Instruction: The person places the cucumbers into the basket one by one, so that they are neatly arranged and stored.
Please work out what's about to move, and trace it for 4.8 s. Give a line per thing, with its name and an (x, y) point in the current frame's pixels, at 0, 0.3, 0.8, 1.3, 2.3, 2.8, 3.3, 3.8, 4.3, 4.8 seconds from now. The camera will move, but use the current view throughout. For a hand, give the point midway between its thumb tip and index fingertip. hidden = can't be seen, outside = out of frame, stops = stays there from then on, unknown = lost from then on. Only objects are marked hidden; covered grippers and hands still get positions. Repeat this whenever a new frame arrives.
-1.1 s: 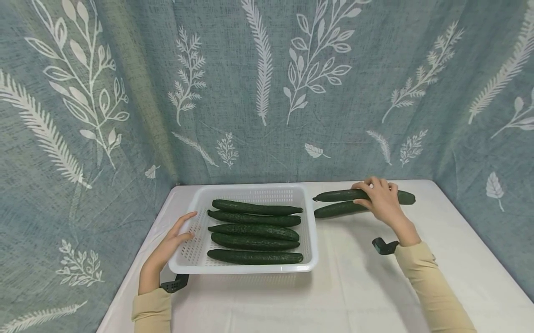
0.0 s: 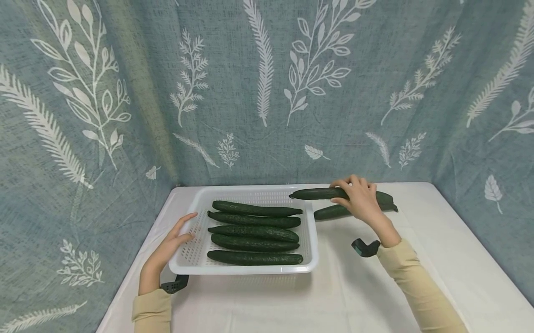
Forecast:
dark green cucumber: (341, 193) (331, 193) (318, 196) (302, 199) (275, 209) (265, 210) (260, 212) (258, 213) (257, 215) (257, 218)
right hand: (319, 194) (310, 194) (296, 196) (282, 199) (255, 207) (245, 208) (242, 207) (240, 209) (239, 211) (241, 214)

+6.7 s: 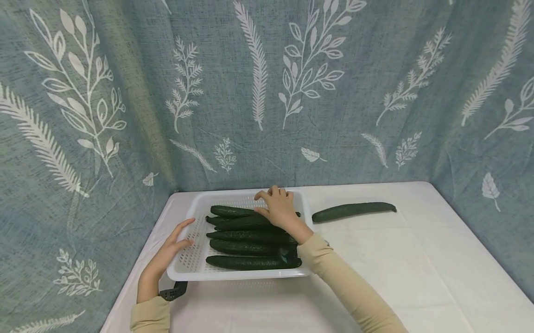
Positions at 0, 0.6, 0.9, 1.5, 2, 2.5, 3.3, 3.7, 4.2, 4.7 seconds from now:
right hand: (245, 203) (258, 195) (268, 192) (284, 190) (297, 190) (308, 192) (319, 203) (322, 206) (323, 209) (323, 211)

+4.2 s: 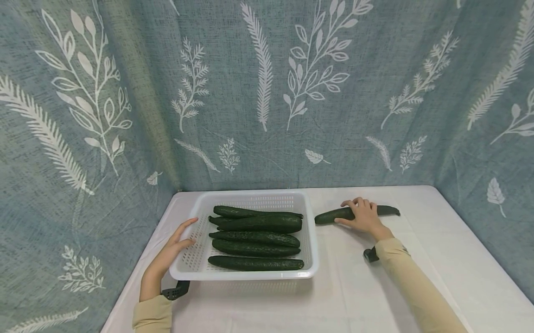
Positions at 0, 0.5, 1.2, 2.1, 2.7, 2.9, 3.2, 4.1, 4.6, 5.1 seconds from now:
dark green cucumber: (357, 213) (357, 213) (357, 212) (361, 205) (360, 201) (361, 200) (362, 194) (350, 190) (335, 193) (318, 198)
right hand: (326, 211) (326, 213) (327, 212) (327, 205) (326, 201) (326, 199) (328, 194) (314, 190) (300, 192) (284, 198)

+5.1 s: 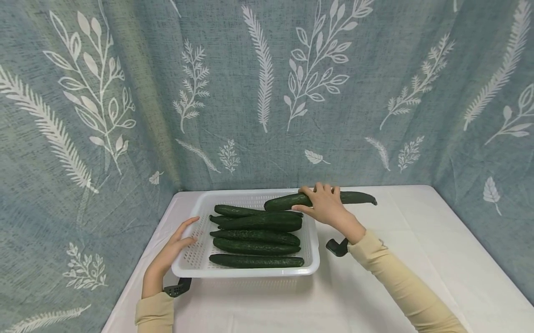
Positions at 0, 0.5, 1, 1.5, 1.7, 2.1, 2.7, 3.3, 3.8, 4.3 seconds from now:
dark green cucumber: (320, 198) (304, 202) (288, 209) (278, 213) (274, 215) (262, 218) (255, 217) (255, 222) (255, 232) hidden
right hand: (285, 198) (269, 202) (254, 208) (246, 214) (242, 214) (231, 217) (226, 214) (227, 216) (228, 221) unknown

